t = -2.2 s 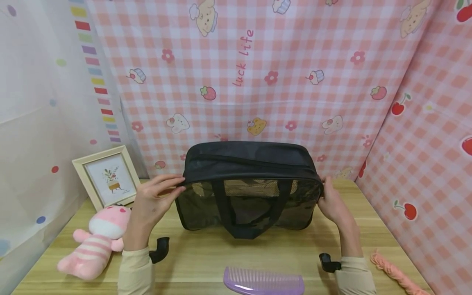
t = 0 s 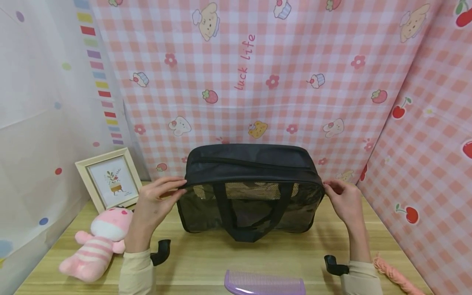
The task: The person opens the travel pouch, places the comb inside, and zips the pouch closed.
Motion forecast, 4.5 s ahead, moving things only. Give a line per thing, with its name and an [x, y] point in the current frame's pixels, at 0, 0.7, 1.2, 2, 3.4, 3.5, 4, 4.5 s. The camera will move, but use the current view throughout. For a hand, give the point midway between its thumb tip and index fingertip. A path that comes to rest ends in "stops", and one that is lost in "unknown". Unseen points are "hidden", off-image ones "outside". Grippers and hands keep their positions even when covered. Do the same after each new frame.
right hand: [319, 182] [322, 179] [323, 178] [322, 178] [319, 171] [319, 171] [317, 167] [315, 165]

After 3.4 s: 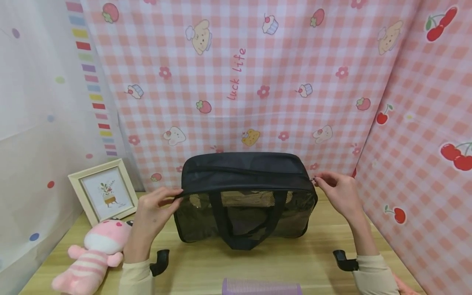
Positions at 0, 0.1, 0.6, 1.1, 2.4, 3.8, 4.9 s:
right hand: [310, 175] [310, 175] [308, 171] [306, 169] [298, 167] [289, 167] [279, 165]

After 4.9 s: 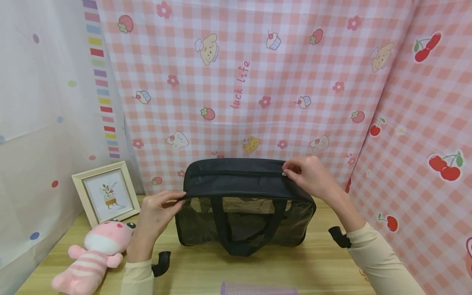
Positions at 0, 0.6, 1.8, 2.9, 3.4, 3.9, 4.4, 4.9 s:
right hand: [279, 170] [276, 169] [273, 168] [269, 167] [263, 167] [258, 167] [255, 166] [250, 166]

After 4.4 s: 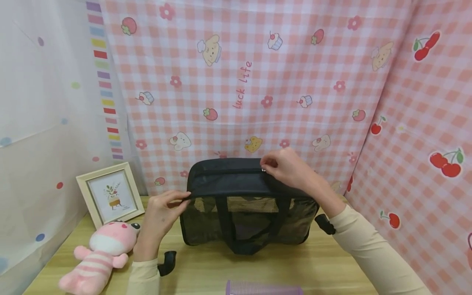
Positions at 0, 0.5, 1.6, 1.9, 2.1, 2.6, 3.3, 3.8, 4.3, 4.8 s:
right hand: [259, 165] [253, 165] [243, 166] [240, 166] [238, 166] [232, 166] [226, 166] [220, 167] [217, 165] [212, 166]

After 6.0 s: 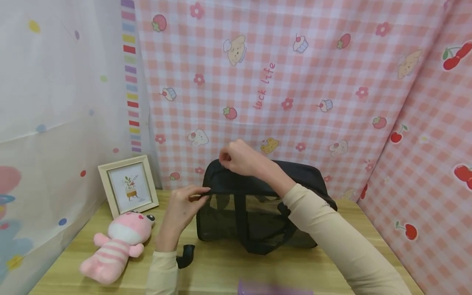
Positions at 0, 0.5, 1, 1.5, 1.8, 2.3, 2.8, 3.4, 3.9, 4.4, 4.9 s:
purple plastic comb: [276, 290] [276, 290] [276, 290] [276, 290] [276, 290] [276, 290] [276, 290] [276, 290] [276, 289] [278, 280] [280, 276]
right hand: [220, 162] [212, 164] [207, 167] [219, 162] [251, 170] [286, 220] [285, 265] [291, 293] [292, 292] [295, 276] [289, 269]

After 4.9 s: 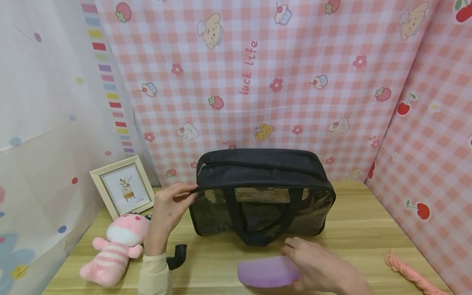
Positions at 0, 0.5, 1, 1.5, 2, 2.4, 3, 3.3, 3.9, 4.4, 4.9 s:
purple plastic comb: [274, 272] [265, 249] [277, 220] [308, 192] [324, 179] [329, 173] [324, 171] [325, 170] [307, 165] [301, 171] [298, 176]
right hand: [284, 264] [281, 246] [297, 222] [329, 205] [340, 192] [341, 183] [340, 175] [338, 170] [316, 158] [312, 161] [306, 168]

